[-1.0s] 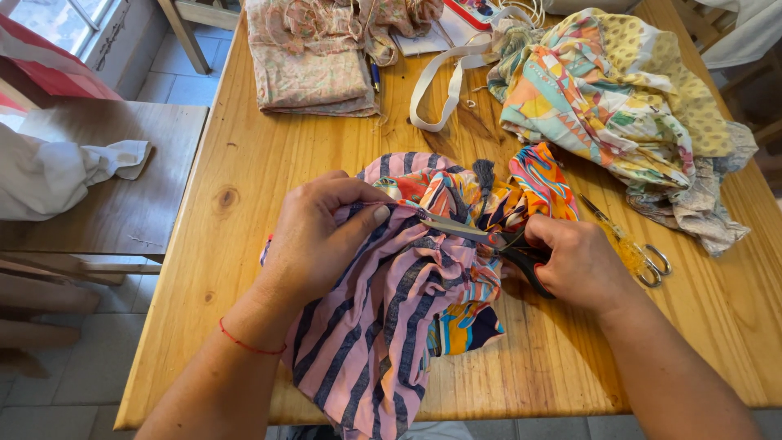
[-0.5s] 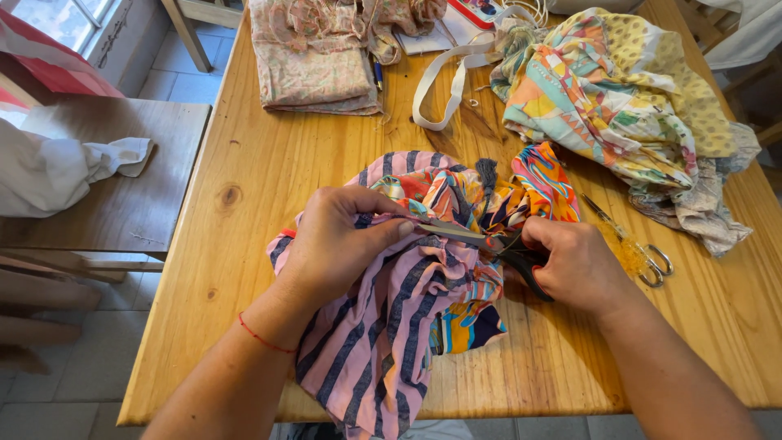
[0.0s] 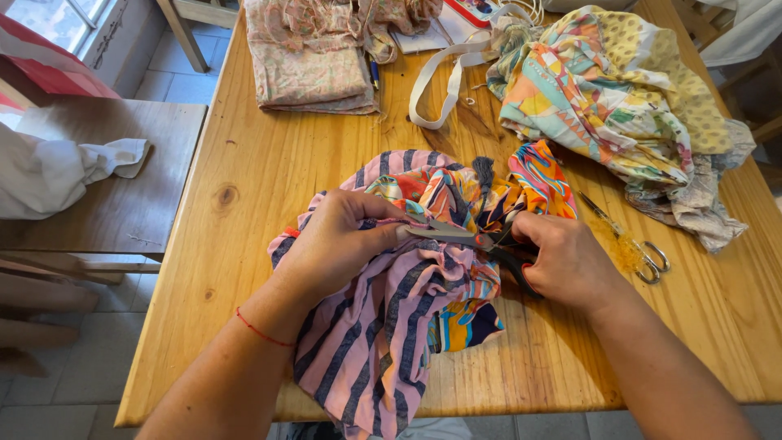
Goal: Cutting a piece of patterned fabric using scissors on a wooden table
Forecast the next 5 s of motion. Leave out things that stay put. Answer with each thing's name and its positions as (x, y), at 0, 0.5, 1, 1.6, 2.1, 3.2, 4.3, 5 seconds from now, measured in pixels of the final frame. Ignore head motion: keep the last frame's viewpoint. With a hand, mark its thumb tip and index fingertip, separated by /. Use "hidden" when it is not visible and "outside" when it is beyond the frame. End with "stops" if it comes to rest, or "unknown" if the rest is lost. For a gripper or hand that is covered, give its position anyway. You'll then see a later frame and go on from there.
left hand: (411, 227)/(421, 216) (418, 234)/(431, 232) (422, 233)/(430, 226) (415, 233)/(420, 222) (412, 230)/(416, 220) (417, 235)/(419, 219) (414, 236)/(416, 223) (410, 239)/(414, 227)
right hand: (499, 270)/(525, 249) (495, 274)/(519, 249) (517, 260)/(530, 252) (496, 272)/(524, 251) (511, 264)/(534, 254) (520, 253)/(537, 249) (515, 261)/(535, 252) (513, 261)/(535, 252)

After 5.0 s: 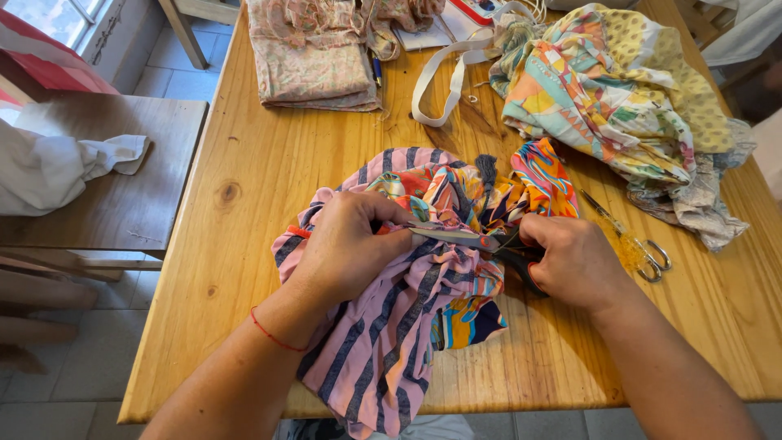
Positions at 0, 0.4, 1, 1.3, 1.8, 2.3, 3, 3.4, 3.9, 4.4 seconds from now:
right hand: (515, 259)/(537, 250) (516, 257)/(533, 250) (526, 253)/(545, 248) (507, 264)/(532, 249) (499, 271)/(525, 247) (497, 274)/(525, 250) (507, 264)/(524, 253) (502, 262)/(523, 250) (524, 250)/(536, 248) (542, 258)/(537, 247)

